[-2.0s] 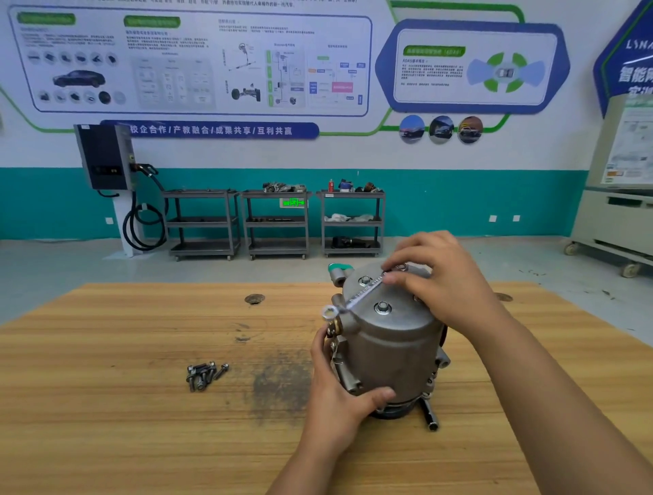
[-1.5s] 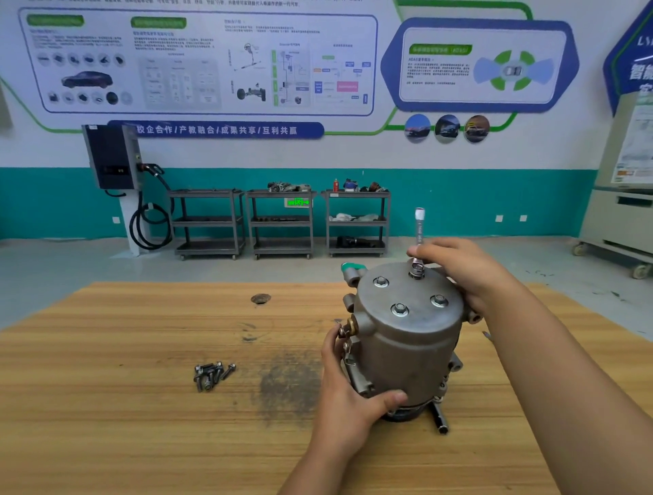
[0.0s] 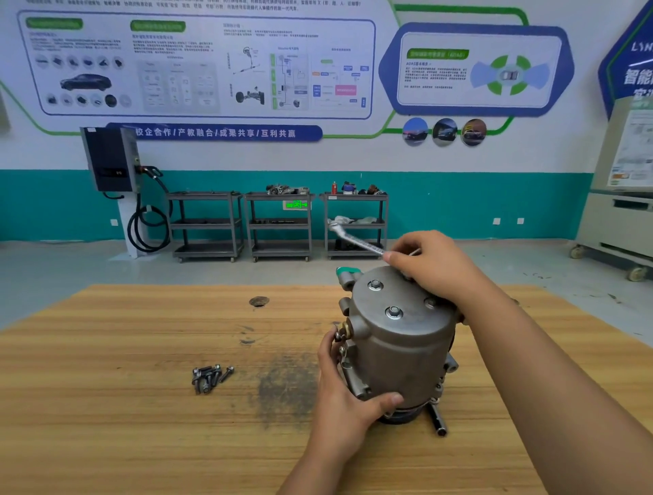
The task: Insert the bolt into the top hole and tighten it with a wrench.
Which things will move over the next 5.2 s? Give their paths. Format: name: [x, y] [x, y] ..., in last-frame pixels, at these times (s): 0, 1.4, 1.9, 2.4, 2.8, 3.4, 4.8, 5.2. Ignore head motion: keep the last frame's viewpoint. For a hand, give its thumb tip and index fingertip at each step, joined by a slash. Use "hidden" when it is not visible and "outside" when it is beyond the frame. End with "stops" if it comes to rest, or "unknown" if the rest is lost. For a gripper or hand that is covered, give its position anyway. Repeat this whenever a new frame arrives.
double-ended ring wrench: [371, 248] [357, 275] [383, 246] [447, 252] [476, 293] [413, 311] [482, 283] [424, 306]
right hand: [380, 251]/[385, 261] [377, 269]/[379, 267] [392, 262]/[398, 272] [436, 262]/[427, 254] [487, 302]/[481, 282] [404, 319]/[381, 299] [473, 282]/[473, 273] [413, 332]/[402, 312]

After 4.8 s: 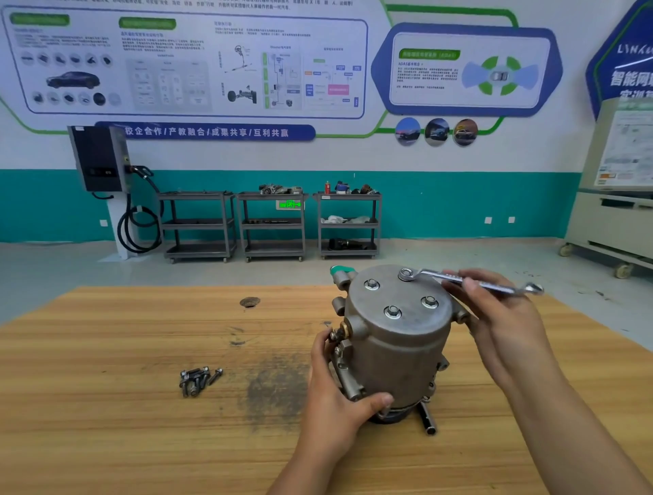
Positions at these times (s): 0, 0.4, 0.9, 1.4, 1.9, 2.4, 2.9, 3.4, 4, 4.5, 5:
gray metal compressor: [395, 346] [386, 346] [389, 350] [396, 348] [395, 347] [388, 345] [398, 339] [412, 337] [396, 346] [371, 343] [373, 341]
double-ended ring wrench: [469, 282] [411, 305] [346, 270] [458, 266] [438, 311] [399, 312] [370, 308] [385, 307] [516, 331] [468, 371] hidden
left hand: [401, 401]/[334, 325] [403, 400]/[337, 323] [400, 400]/[333, 327] [401, 402]/[336, 325] [406, 398]/[339, 321] [408, 400]/[329, 316] [390, 369]/[334, 332] [391, 371]/[341, 334] [390, 390]/[345, 317] [387, 402]/[316, 320] [382, 397]/[314, 318]
right hand: [461, 281]/[460, 272] [400, 331]/[389, 311] [337, 257]/[344, 258] [426, 257]/[422, 270] [423, 315]/[421, 282] [359, 318]/[373, 332] [333, 284]/[340, 314] [349, 288]/[357, 316] [563, 299]/[549, 326] [479, 368]/[466, 359] [422, 361]/[436, 330]

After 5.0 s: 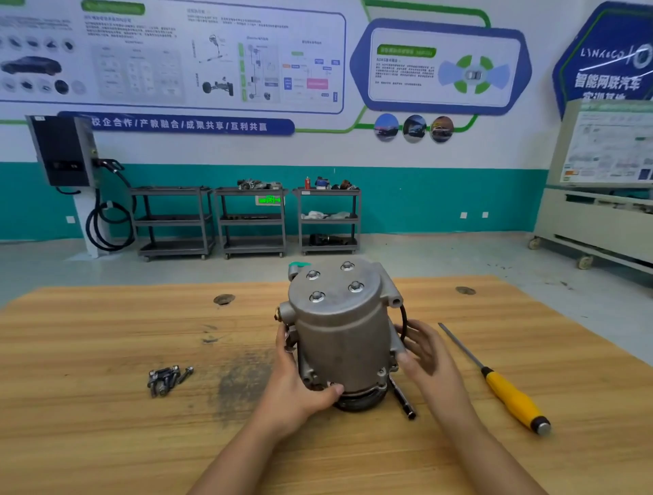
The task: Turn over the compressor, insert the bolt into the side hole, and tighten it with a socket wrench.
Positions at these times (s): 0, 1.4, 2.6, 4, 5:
gray metal compressor: [341, 335] [314, 355] [309, 345] [299, 343] [299, 344]
left hand: [349, 388]/[285, 314] [312, 419]/[252, 319] [293, 339]/[267, 307] [281, 318]/[284, 332] [269, 349]/[261, 322]
right hand: [387, 352]/[402, 322] [313, 420]/[335, 332] [321, 341]/[329, 309] [312, 306]/[314, 340] [332, 340]/[331, 324]

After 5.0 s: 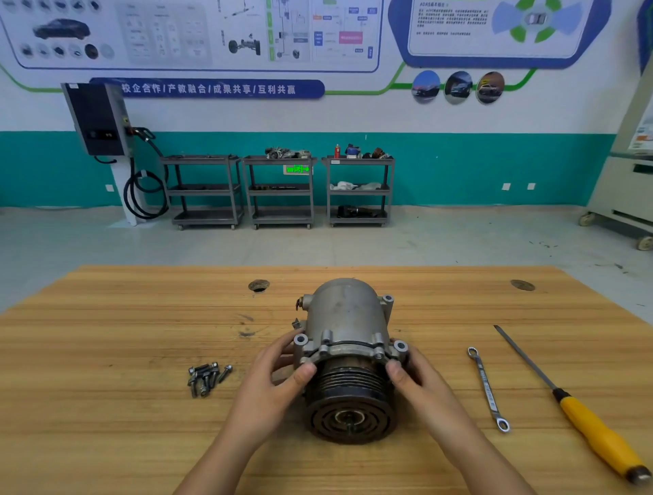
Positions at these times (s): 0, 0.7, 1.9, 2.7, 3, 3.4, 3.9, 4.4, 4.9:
left hand: [314, 364]/[305, 330] [317, 361]/[305, 331] [312, 298]/[301, 347] [283, 314]/[295, 293] [302, 345]/[298, 304] [304, 357]/[295, 302] [299, 342]/[293, 301] [327, 390]/[294, 296] [332, 384]/[302, 303]
right hand: [388, 362]/[382, 335] [387, 360]/[383, 342] [399, 310]/[410, 356] [395, 312]/[395, 310] [377, 381]/[376, 295] [360, 386]/[374, 301] [363, 380]/[374, 302] [385, 358]/[379, 299] [386, 333]/[367, 300]

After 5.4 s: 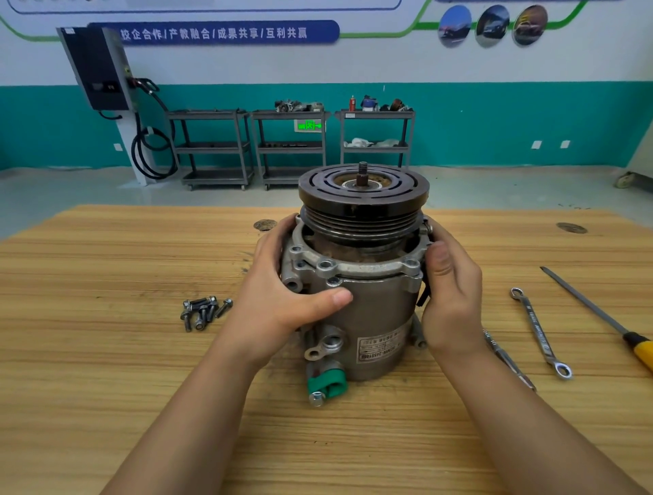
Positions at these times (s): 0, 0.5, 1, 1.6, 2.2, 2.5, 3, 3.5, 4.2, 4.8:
left hand: [350, 302]/[308, 216] [352, 306]/[303, 220] [359, 310]/[316, 214] [354, 309]/[306, 216] [378, 309]/[304, 218] [368, 295]/[306, 217] [392, 306]/[306, 236] [354, 278]/[295, 217] [241, 298]/[247, 278] [213, 305]/[217, 290]
right hand: [428, 233]/[398, 210] [434, 232]/[403, 207] [436, 231]/[409, 210] [439, 239]/[419, 214] [442, 220]/[408, 212] [448, 236]/[420, 221] [445, 234]/[408, 219] [447, 241]/[425, 221] [456, 253]/[440, 243] [448, 254]/[443, 242]

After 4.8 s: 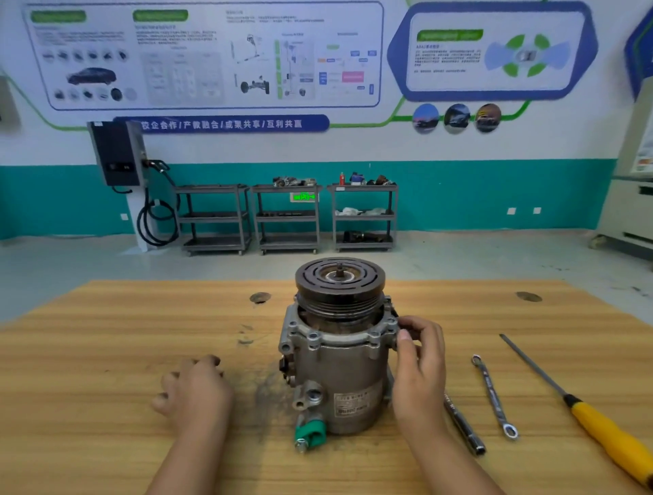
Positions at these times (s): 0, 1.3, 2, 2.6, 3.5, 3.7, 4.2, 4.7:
L-shaped socket wrench: [455, 414] [455, 414] [455, 414] [455, 414] [446, 398] [442, 398] [434, 303] [393, 243]
small steel bolt: hidden [257, 319] [371, 315] [373, 320] [376, 327] stops
left hand: [212, 376]/[216, 362] [266, 318]/[264, 317] [377, 318]/[374, 303] [373, 320]/[377, 310] [370, 352]/[358, 295] [349, 337]/[308, 284] [359, 343]/[299, 276] [355, 338]/[296, 277]
right hand: [400, 330]/[396, 321] [398, 329]/[393, 320] [398, 328]/[392, 318] [398, 326]/[392, 318] [431, 405]/[459, 402] [426, 415]/[449, 407] [427, 311]/[415, 314] [386, 267]/[381, 250]

